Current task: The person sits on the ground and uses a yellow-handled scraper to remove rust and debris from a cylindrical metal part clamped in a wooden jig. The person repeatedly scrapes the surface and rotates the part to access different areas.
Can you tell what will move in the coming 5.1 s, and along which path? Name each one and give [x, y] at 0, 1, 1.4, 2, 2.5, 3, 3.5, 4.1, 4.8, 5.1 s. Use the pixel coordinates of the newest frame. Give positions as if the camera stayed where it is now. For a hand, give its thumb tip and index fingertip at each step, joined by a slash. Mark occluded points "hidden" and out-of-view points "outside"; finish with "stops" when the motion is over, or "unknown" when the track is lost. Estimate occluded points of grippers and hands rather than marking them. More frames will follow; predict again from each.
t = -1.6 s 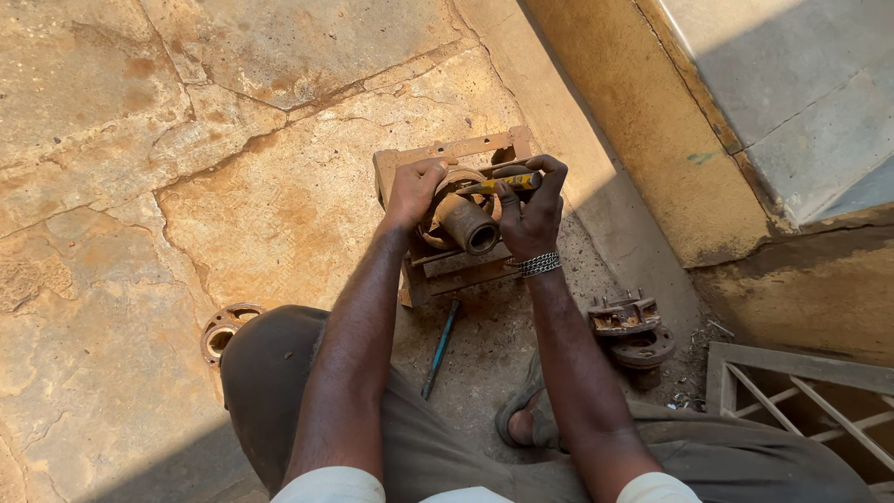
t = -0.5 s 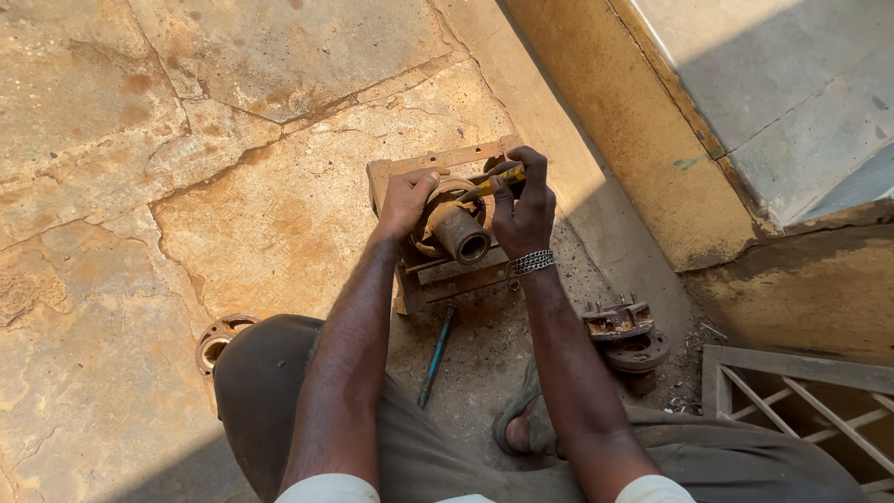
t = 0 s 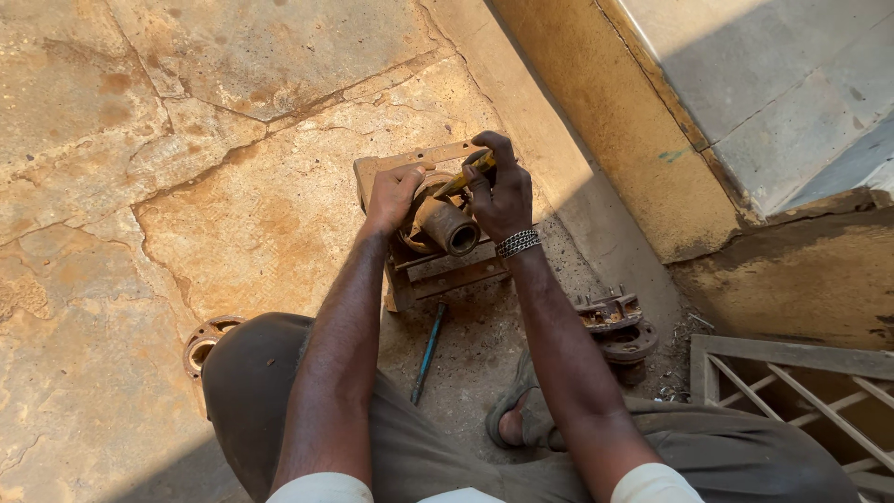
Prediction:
yellow metal chisel scraper: [465, 175] [476, 187] [479, 191] [523, 184] [483, 181] [474, 182] [482, 183] [501, 188] [480, 187] [484, 186]
left hand: [423, 171]/[433, 173] [414, 164]/[415, 181] [429, 172]/[424, 188] [423, 169]/[429, 170] [423, 168]/[428, 173] [422, 169]/[426, 174] [419, 169]/[426, 173] [421, 169]/[428, 176] [420, 170]/[424, 189] [418, 169]/[429, 183]
right hand: [479, 169]/[491, 148] [498, 178]/[512, 163] [483, 180]/[503, 161] [523, 181]/[547, 173] [482, 173]/[507, 159] [484, 174]/[503, 161] [497, 174]/[518, 162] [498, 177]/[520, 170] stops

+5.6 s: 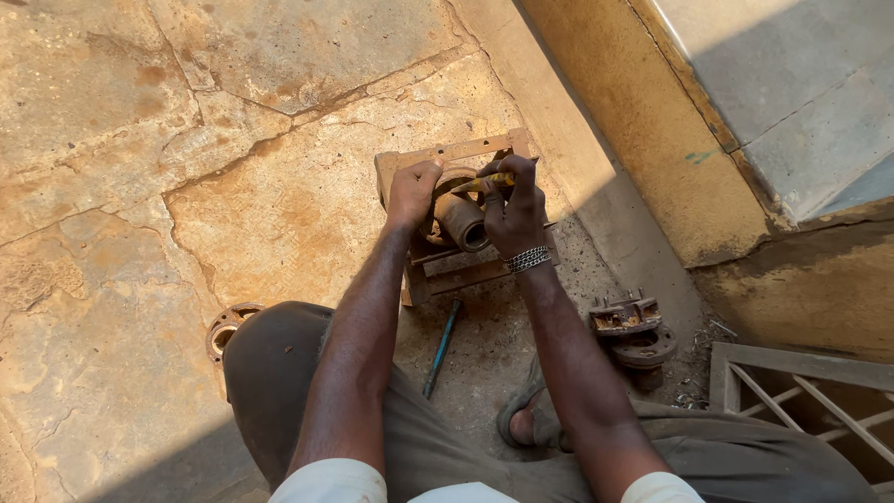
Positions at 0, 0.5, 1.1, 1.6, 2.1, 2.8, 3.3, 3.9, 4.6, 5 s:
yellow metal chisel scraper: [483, 183] [479, 186] [475, 178] [478, 179] [487, 180] [544, 204] [541, 195] [510, 190] [518, 186] [500, 199]
rusty flanged cylindrical metal part: [457, 214] [458, 214] [459, 207] [459, 208] [458, 206] [456, 221] [469, 221] [472, 215] stops
left hand: [441, 167]/[446, 181] [445, 165]/[447, 183] [443, 166]/[451, 180] [439, 161]/[444, 172] [438, 161]/[440, 169] [449, 163]/[448, 176] [462, 173]/[467, 177] [454, 165]/[454, 171] stops
right hand: [501, 176]/[519, 167] [496, 175]/[511, 169] [481, 188]/[487, 182] [489, 184]/[498, 174] [504, 176]/[513, 170] [572, 192]/[578, 189] [565, 189]/[588, 177] [511, 182]/[535, 174] [514, 177]/[534, 172] [514, 193]/[537, 196]

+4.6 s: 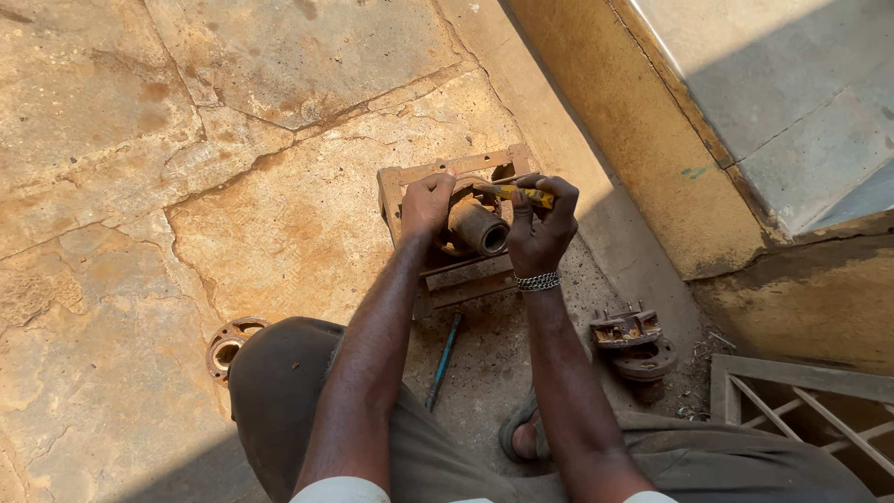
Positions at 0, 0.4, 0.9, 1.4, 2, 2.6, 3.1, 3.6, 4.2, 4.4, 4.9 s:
yellow metal chisel scraper: [515, 193] [498, 206] [510, 203] [520, 199] [488, 194] [475, 191] [472, 192] [521, 183] [502, 196] [533, 195] [528, 186]
left hand: [450, 168]/[450, 177] [448, 171]/[447, 178] [448, 168]/[445, 175] [447, 167]/[442, 175] [444, 168]/[446, 178] [436, 166]/[438, 199] [435, 167]/[438, 196] [432, 169]/[433, 200] [428, 170]/[427, 198] [427, 169]/[422, 199] [422, 166]/[420, 196]
right hand: [511, 184]/[531, 180] [511, 200]/[534, 203] [518, 203]/[539, 205] [520, 193]/[542, 192] [516, 185]/[538, 181] [488, 191]/[506, 186] [487, 183]/[502, 180] [521, 178]/[543, 176] [521, 186]/[540, 188] [526, 191]/[545, 193] [528, 177]/[542, 176]

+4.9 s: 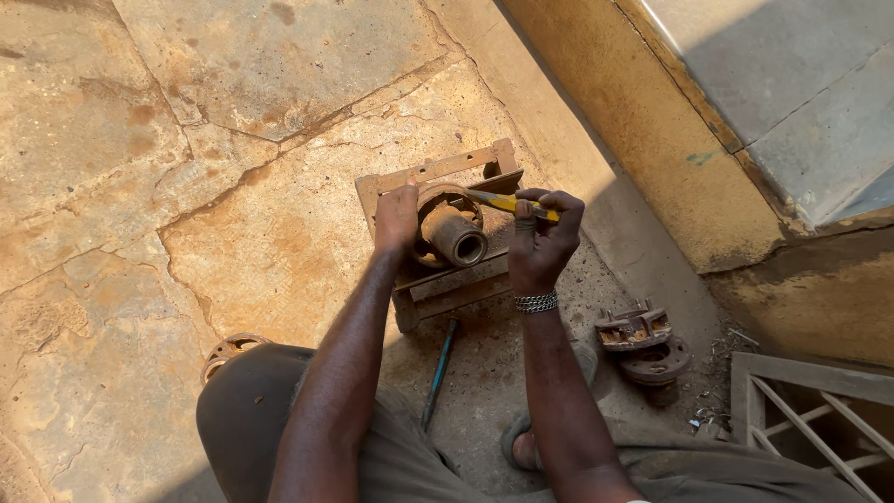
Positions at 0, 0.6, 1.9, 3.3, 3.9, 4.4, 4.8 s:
yellow metal chisel scraper: [513, 205] [487, 205] [575, 320] [471, 229] [463, 229] [495, 222] [460, 239]
rusty flanged cylindrical metal part: [450, 229] [451, 209] [458, 307] [450, 249] [454, 255] stops
left hand: [410, 179]/[411, 210] [419, 167]/[414, 186] [465, 342]/[449, 269] [473, 284]/[422, 213] [476, 298]/[420, 229] stops
right hand: [512, 196]/[528, 194] [489, 202]/[499, 198] [588, 331]/[632, 291] [479, 228]/[486, 213] [481, 224]/[487, 213] [492, 229]/[500, 227] [482, 253]/[486, 248]

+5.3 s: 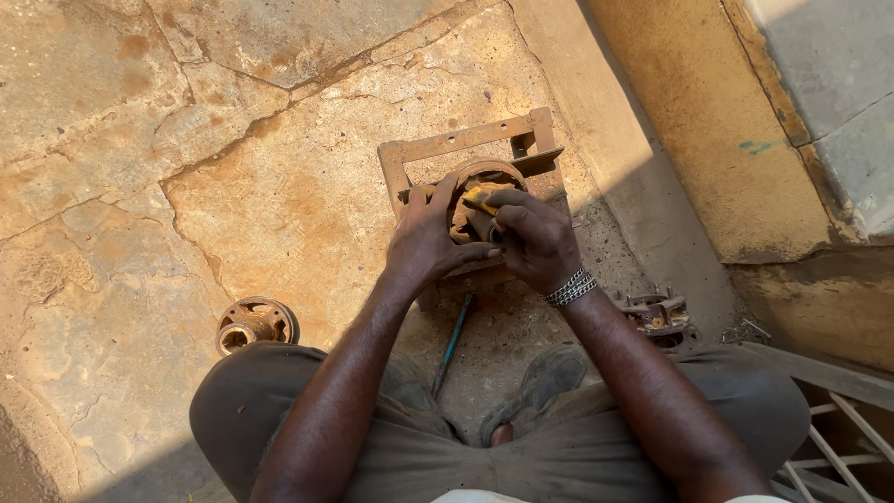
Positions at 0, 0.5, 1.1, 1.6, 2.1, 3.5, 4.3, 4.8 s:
yellow metal chisel scraper: [483, 201] [476, 205] [476, 208] [477, 196] [517, 183] [543, 180] [515, 193] [515, 189]
left hand: [498, 258]/[453, 174] [497, 256]/[448, 190] [496, 258]/[449, 193] [498, 255]/[452, 183] [495, 257]/[446, 174] stops
right hand: [502, 213]/[506, 210] [495, 216]/[497, 213] [495, 226]/[497, 222] [496, 218]/[494, 213] [530, 192]/[542, 191] [548, 169]/[560, 164] [528, 201]/[530, 197] [536, 202]/[536, 198]

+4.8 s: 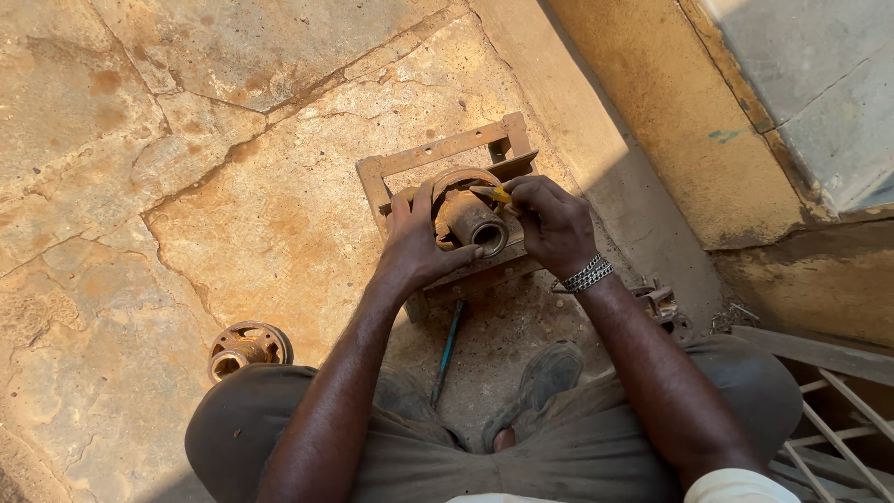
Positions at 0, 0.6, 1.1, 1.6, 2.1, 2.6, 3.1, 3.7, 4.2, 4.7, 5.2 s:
yellow metal chisel scraper: [497, 194] [493, 197] [499, 207] [496, 216] [506, 206] [509, 201] [520, 189] [504, 196] [513, 185] [499, 193] [493, 201]
right hand: [519, 206]/[519, 202] [516, 210]/[514, 202] [520, 230]/[519, 230] [517, 243]/[514, 244] [528, 217]/[529, 214] [537, 209]/[536, 204] [524, 200]/[532, 194] [514, 198]/[520, 191] [517, 199]/[521, 191] [516, 198]/[517, 189] [511, 201]/[514, 197]

